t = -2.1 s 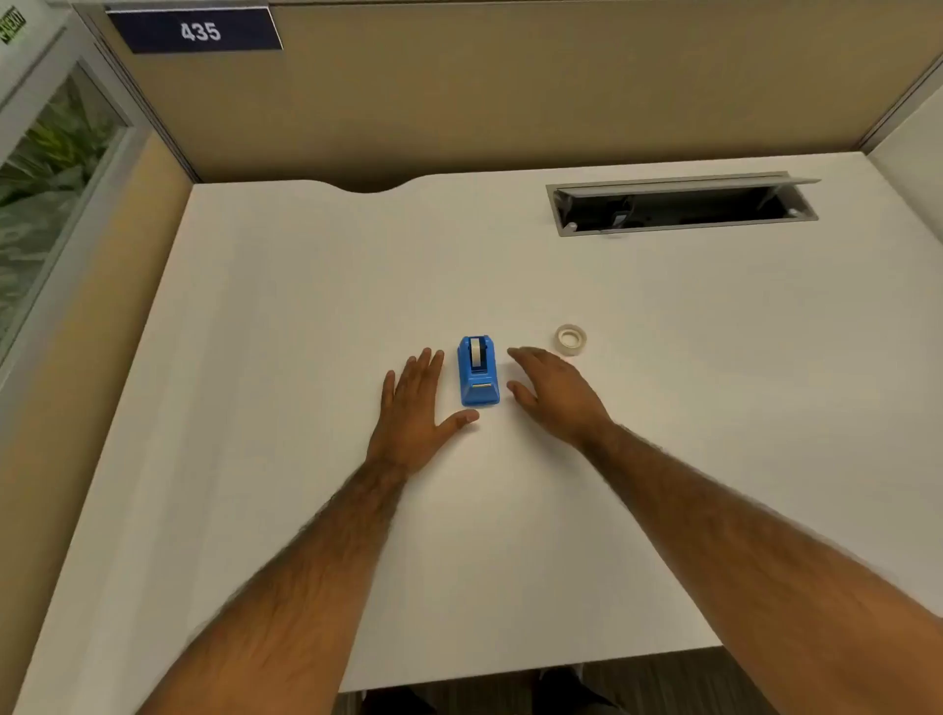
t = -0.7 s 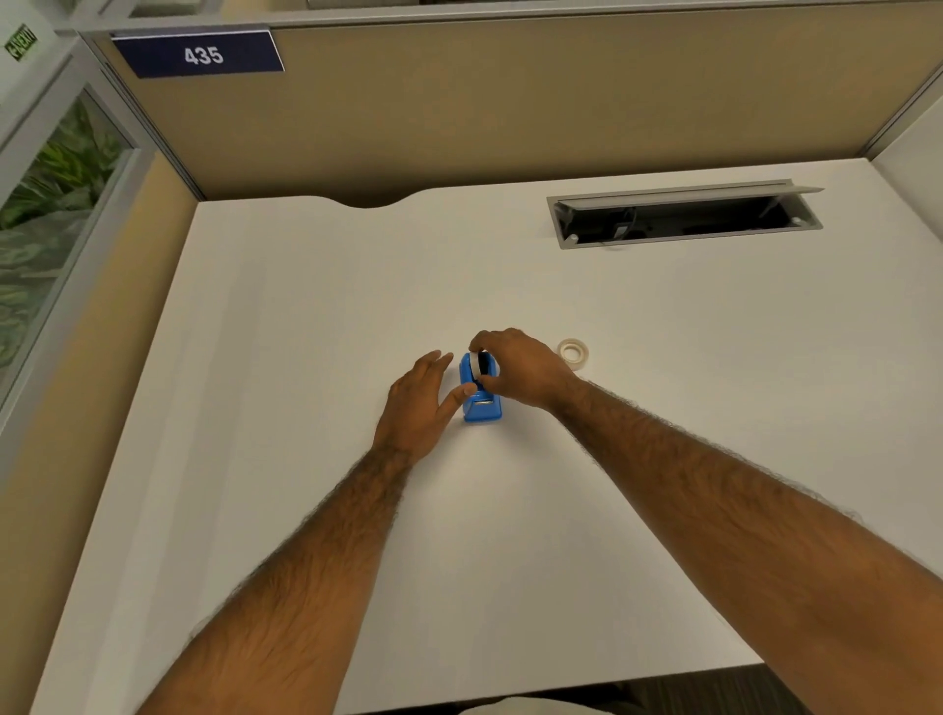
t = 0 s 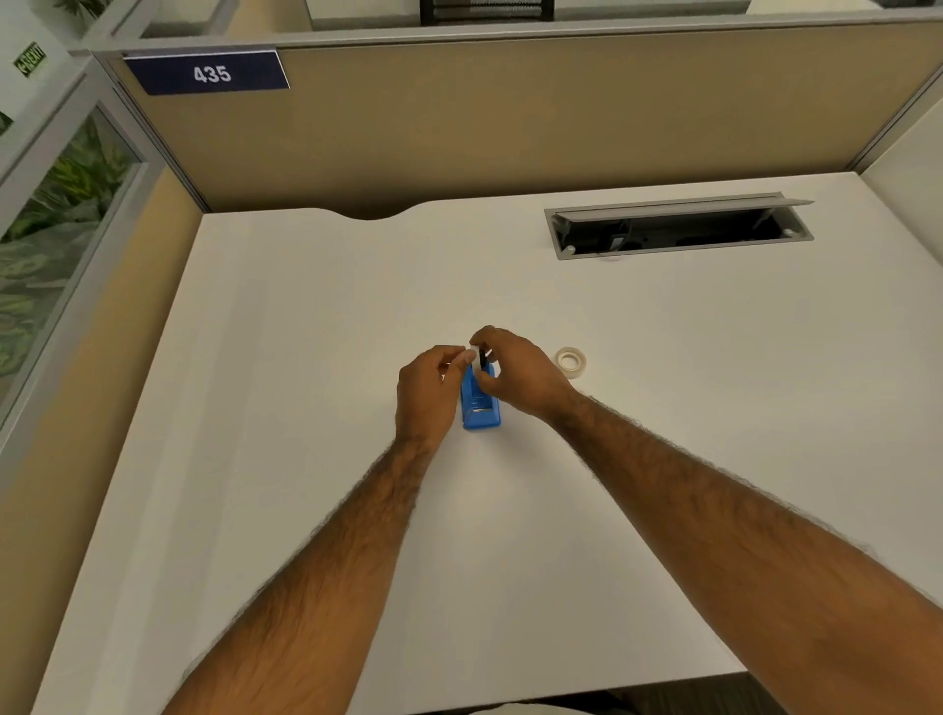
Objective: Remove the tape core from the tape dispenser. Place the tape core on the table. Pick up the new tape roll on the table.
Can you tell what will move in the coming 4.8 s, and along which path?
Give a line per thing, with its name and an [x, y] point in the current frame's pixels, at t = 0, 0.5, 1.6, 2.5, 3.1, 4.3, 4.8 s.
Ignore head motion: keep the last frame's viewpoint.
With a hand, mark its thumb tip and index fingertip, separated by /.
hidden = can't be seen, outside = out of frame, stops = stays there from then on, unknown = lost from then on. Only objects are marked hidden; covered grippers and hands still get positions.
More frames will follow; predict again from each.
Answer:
small white tape roll: [476, 357] [466, 341] [463, 288] [469, 297] stops
black tape core spindle: [485, 354] [478, 335] [507, 324] [502, 323] [474, 336] [464, 345] [471, 342]
new clear tape roll: [569, 361] [569, 361] [569, 361] [569, 361] [569, 361] [559, 374] [526, 337]
left hand: [468, 354]/[464, 352] [466, 336]/[470, 338] [476, 297]/[458, 275] [461, 292]/[450, 276] [464, 326]/[468, 335] [460, 348]/[460, 340] [466, 346]/[466, 337]
right hand: [476, 374]/[473, 347] [476, 339]/[472, 324] [506, 325]/[505, 313] [502, 325]/[501, 312] [476, 338]/[472, 326] [561, 388]/[568, 370] [521, 352]/[518, 319]

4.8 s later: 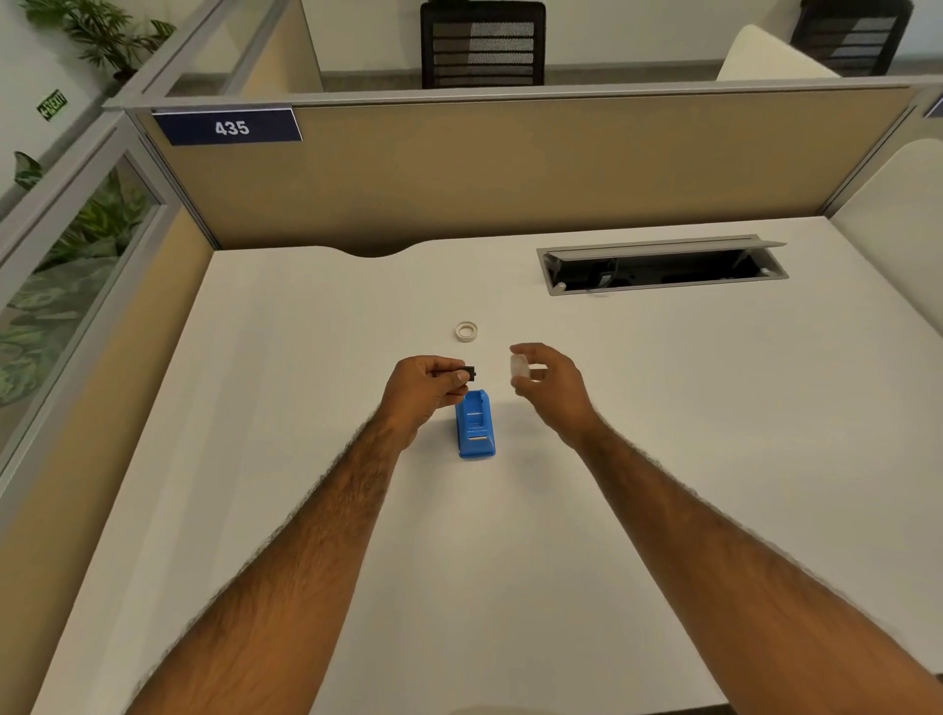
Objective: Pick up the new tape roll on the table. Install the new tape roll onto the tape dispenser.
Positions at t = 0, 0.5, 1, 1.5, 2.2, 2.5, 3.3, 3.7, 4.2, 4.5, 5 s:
black tape core spindle: [467, 373] [470, 365] [470, 374] [481, 383] [479, 395] [472, 396] [470, 406] [470, 407] hidden hidden hidden
new clear tape roll: [519, 369] [481, 362] [477, 373] [474, 383] [472, 396] [479, 399] stops
left hand: [462, 377]/[462, 368] [466, 370]/[464, 360] [464, 379]/[464, 367] [467, 388]/[468, 380] [467, 398]/[467, 392] [449, 395]/[454, 380] [453, 409]/[452, 396] [456, 408]/[449, 389] [474, 403]/[463, 384] [478, 415]/[468, 392] [481, 415]/[468, 393]
right hand: [514, 382]/[512, 351] [473, 367]/[479, 348] [470, 389]/[476, 359] [466, 403]/[470, 369] [469, 418]/[469, 379] [477, 414]/[476, 379] [473, 422]/[472, 390] [473, 426]/[475, 392] [481, 398]/[477, 388] [477, 397]/[476, 394] [475, 388]/[482, 386]

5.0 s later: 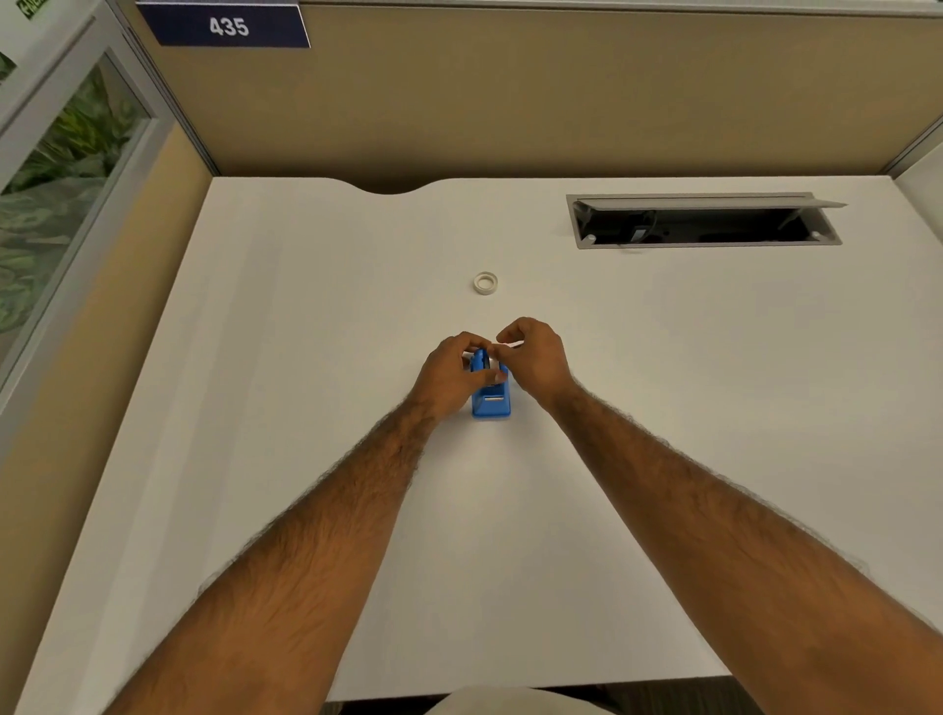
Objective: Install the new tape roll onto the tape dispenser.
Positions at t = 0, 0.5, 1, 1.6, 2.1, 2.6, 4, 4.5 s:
right hand: [495, 345]/[502, 343] [501, 342]/[503, 349] [500, 352]/[505, 363] [504, 356]/[510, 368] [505, 365]/[510, 370] [501, 348]/[509, 358] [498, 345]/[509, 354] [503, 370]/[506, 366]

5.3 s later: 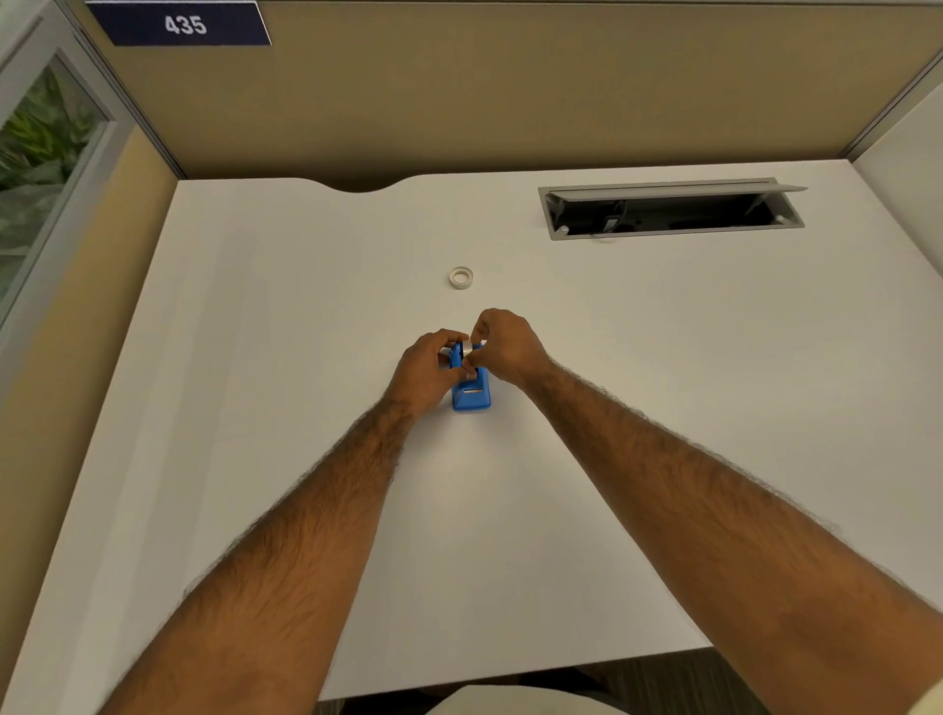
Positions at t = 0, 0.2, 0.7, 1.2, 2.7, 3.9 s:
right hand: [471, 363]/[478, 343] [473, 357]/[470, 344] [473, 354]/[470, 344] [481, 339]/[475, 344] [479, 349]/[481, 353] [475, 356]/[478, 349]

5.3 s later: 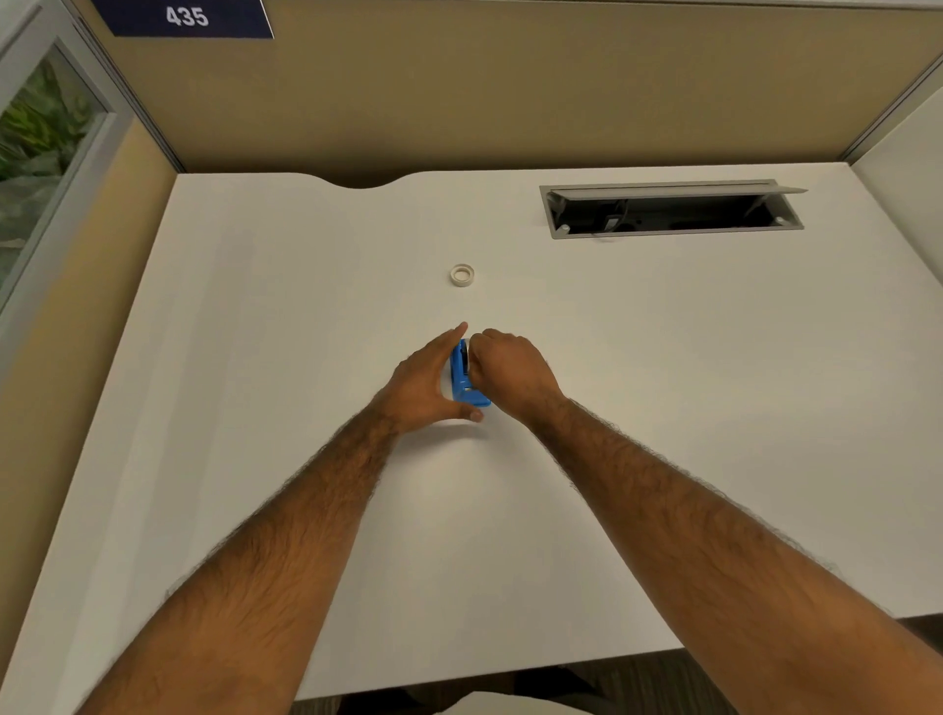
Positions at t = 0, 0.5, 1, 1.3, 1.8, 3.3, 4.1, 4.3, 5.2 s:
right hand: [481, 365]/[484, 369] [499, 365]/[496, 367] [482, 367]/[475, 379] [478, 373]/[470, 374] [481, 380]/[474, 376] [485, 401]/[477, 398] [483, 402]/[471, 404] [482, 400]/[472, 403] [486, 388]/[474, 399]

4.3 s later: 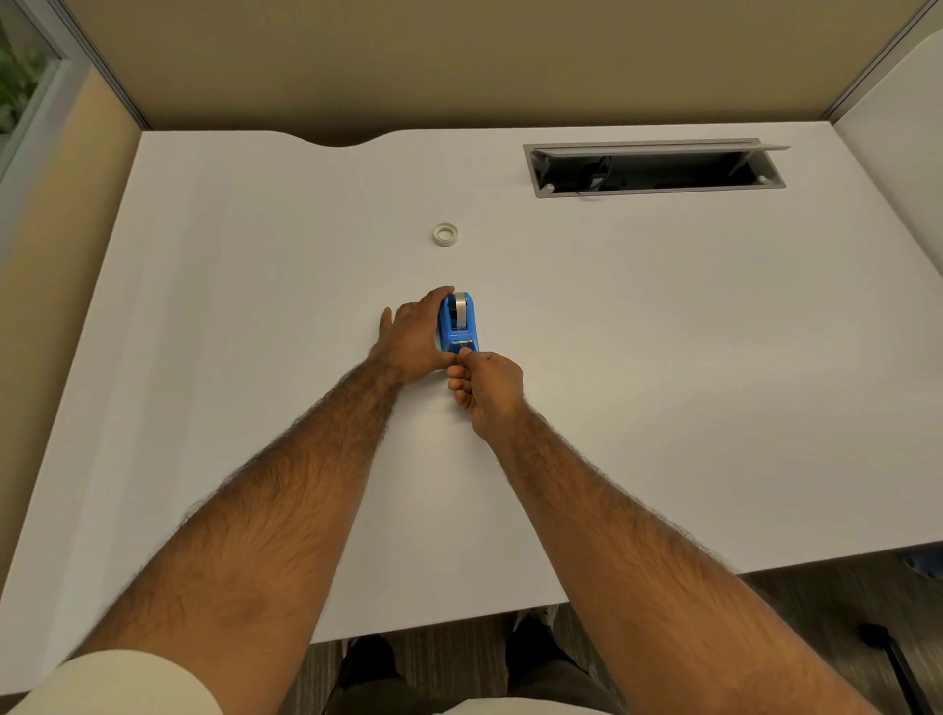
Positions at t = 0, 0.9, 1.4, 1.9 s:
right hand: [467, 354]/[457, 359] [470, 342]/[459, 354] [465, 352]/[460, 360] [459, 370]/[457, 379]

